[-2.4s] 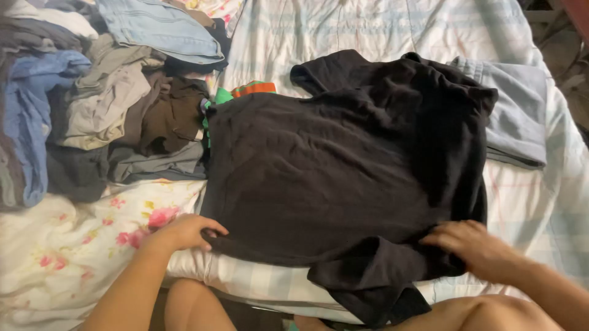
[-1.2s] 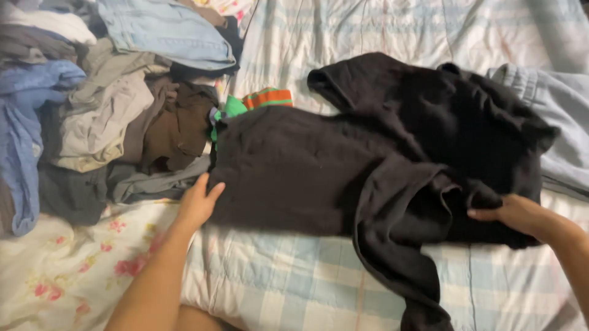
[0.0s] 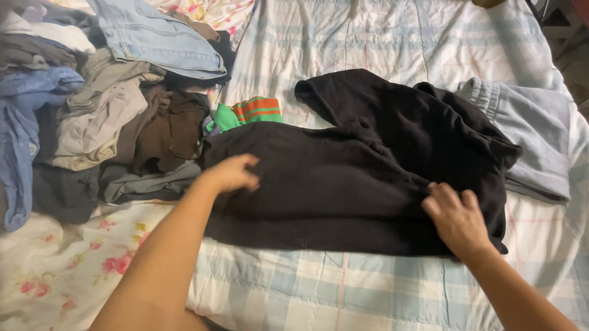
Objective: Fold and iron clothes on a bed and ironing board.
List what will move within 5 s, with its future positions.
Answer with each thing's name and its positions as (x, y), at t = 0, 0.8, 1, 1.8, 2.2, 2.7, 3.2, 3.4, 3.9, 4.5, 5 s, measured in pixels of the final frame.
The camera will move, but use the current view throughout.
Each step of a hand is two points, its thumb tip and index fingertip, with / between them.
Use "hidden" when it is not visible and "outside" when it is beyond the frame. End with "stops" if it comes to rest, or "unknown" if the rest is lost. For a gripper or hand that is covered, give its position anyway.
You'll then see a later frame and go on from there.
black hoodie: (364, 179) (364, 176) (366, 180) (378, 180) (374, 172) (372, 176) (366, 175) (365, 177) (369, 184) (368, 185) (377, 201)
left hand: (255, 185)/(257, 163) (219, 208)/(207, 202) (242, 198)/(230, 175) (268, 136)/(260, 113) (254, 126)/(246, 124) (231, 210)/(220, 195) (220, 195)/(219, 195) (220, 210)/(213, 204) (250, 131)/(245, 106) (256, 145)/(251, 134) (213, 176)/(226, 169)
right hand: (438, 207)/(433, 194) (429, 238)/(419, 225) (376, 218)/(384, 222) (425, 124)/(433, 109) (439, 121)/(453, 115) (451, 211)/(469, 201) (462, 219)/(471, 212) (460, 230)/(479, 215) (429, 130)/(452, 108) (430, 131)/(451, 112) (503, 152)/(495, 145)

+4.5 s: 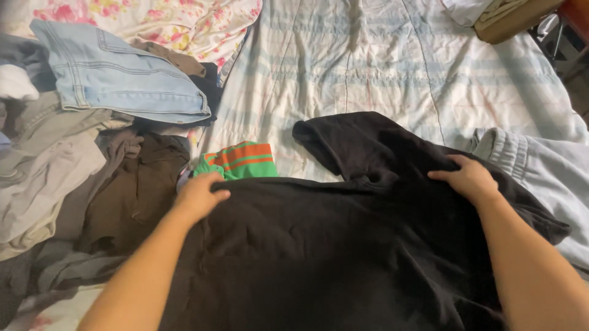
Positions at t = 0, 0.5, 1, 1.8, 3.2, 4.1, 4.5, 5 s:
black hoodie: (364, 244) (380, 281) (382, 280) (375, 297) (381, 296) (370, 294) (354, 295) (359, 305)
left hand: (227, 195)/(221, 181) (167, 246)/(185, 235) (225, 265)/(225, 262) (242, 200)/(249, 189) (291, 280)/(273, 246) (432, 321)/(406, 272) (419, 314)/(395, 272) (413, 310)/(393, 269)
right hand: (433, 176)/(455, 153) (532, 216)/(518, 205) (459, 296)/(469, 263) (482, 305)/(477, 297) (304, 306)/(307, 269) (548, 242)/(542, 236) (586, 318)/(559, 319) (522, 277)/(500, 269)

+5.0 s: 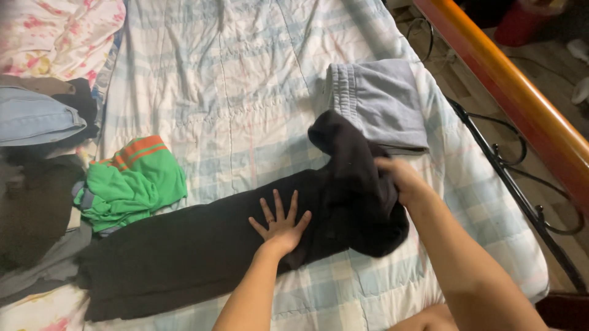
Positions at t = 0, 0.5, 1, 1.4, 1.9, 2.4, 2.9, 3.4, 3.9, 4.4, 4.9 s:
black hoodie: (271, 225) (307, 204) (307, 217) (306, 210) (301, 211) (252, 235) (252, 244) (246, 250) (253, 235) (253, 239) (256, 242)
left hand: (309, 214)/(295, 193) (318, 206)/(299, 186) (353, 202)/(344, 171) (366, 211)/(354, 179) (349, 186)/(342, 176) (279, 231)/(265, 212) (265, 236)/(251, 218) (244, 245)/(219, 218) (276, 261)/(281, 251) (279, 226)/(261, 212) (289, 233)/(279, 223)
right hand: (371, 163)/(361, 165) (463, 178)/(496, 184) (366, 223)/(365, 204) (415, 185)/(420, 174) (461, 156)/(470, 136) (330, 279)/(301, 241) (394, 232)/(389, 205) (398, 244)/(375, 215) (405, 226)/(396, 201) (359, 204)/(357, 189) (368, 180)/(373, 168)

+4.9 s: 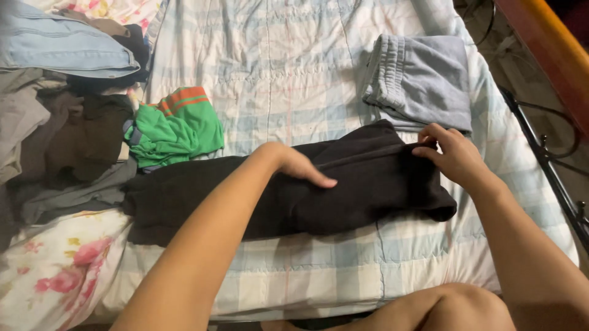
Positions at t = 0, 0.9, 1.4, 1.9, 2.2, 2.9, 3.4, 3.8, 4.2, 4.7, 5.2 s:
black hoodie: (294, 193) (284, 180) (285, 191) (279, 194) (290, 178) (289, 167) (333, 178) (364, 185) (353, 187) (361, 164) (305, 176)
left hand: (331, 187)/(317, 180) (280, 138)/(291, 135) (280, 165)/(282, 151) (222, 186)/(201, 166) (180, 197)/(132, 194) (229, 132)/(200, 104) (361, 208)/(372, 182) (369, 212)/(369, 177) (309, 170)/(275, 157) (339, 192)/(369, 165) (256, 228)/(278, 220)
right hand: (415, 151)/(422, 139) (388, 141)/(386, 124) (382, 159)/(377, 141) (309, 197)/(302, 167) (245, 200)/(252, 165) (302, 111)/(282, 111) (374, 166)/(380, 158) (416, 176)/(434, 153) (414, 170)/(419, 154) (453, 132)/(383, 122) (394, 163)/(362, 152)

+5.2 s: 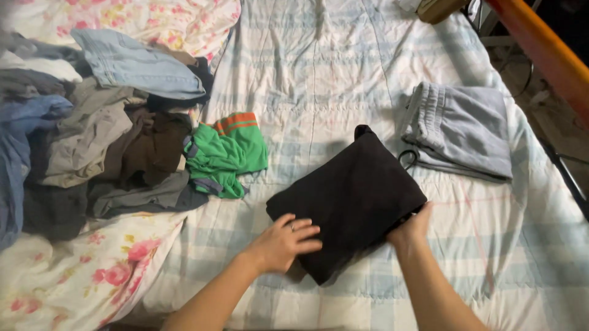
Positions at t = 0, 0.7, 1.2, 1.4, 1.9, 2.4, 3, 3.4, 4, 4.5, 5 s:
black hoodie: (348, 204) (349, 192) (356, 179) (357, 183) (345, 183) (360, 95) (368, 54) (361, 55) stops
green polo shirt with orange stripes: (226, 152) (226, 152) (226, 152) (226, 152) (226, 152) (226, 152) (226, 152) (226, 152) (227, 139) (246, 110) (332, 149)
left hand: (295, 252)/(318, 246) (314, 164)/(308, 157) (375, 131)/(365, 130) (370, 134)/(360, 137) (324, 189)/(318, 180) (339, 109)/(333, 112) (363, 104)/(352, 84) (354, 144)/(346, 122) (234, 178)/(239, 171) (286, 161)/(252, 116) (253, 55)/(259, 76)
right hand: (429, 198)/(395, 186) (410, 169)/(410, 173) (409, 164)/(408, 170) (417, 163)/(415, 172) (357, 200)/(355, 203) (380, 118)/(392, 101) (375, 100)/(388, 83) (362, 141)/(366, 123) (269, 171)/(275, 143) (337, 18)/(307, 17) (476, 70)/(464, 81)

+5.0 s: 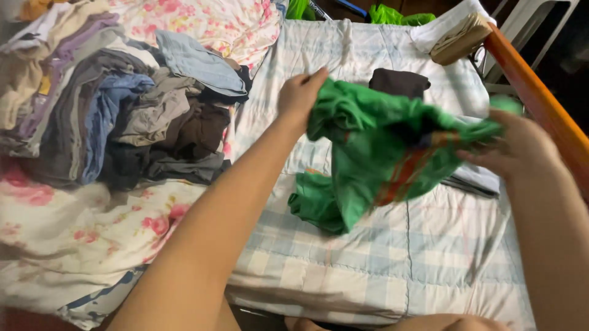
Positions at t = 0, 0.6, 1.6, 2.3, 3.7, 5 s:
green polo shirt with orange stripes: (382, 147) (432, 136) (389, 112) (371, 221) (364, 196) (376, 209)
left hand: (327, 69)/(324, 85) (391, 161)/(398, 146) (236, 75)/(245, 64) (278, 166)/(265, 155) (256, 256)/(258, 248) (270, 165)/(264, 165)
right hand: (497, 109)/(486, 116) (485, 65)/(470, 65) (529, 225)/(524, 238) (443, 187)/(450, 163) (502, 277)/(503, 258) (501, 194)/(505, 190)

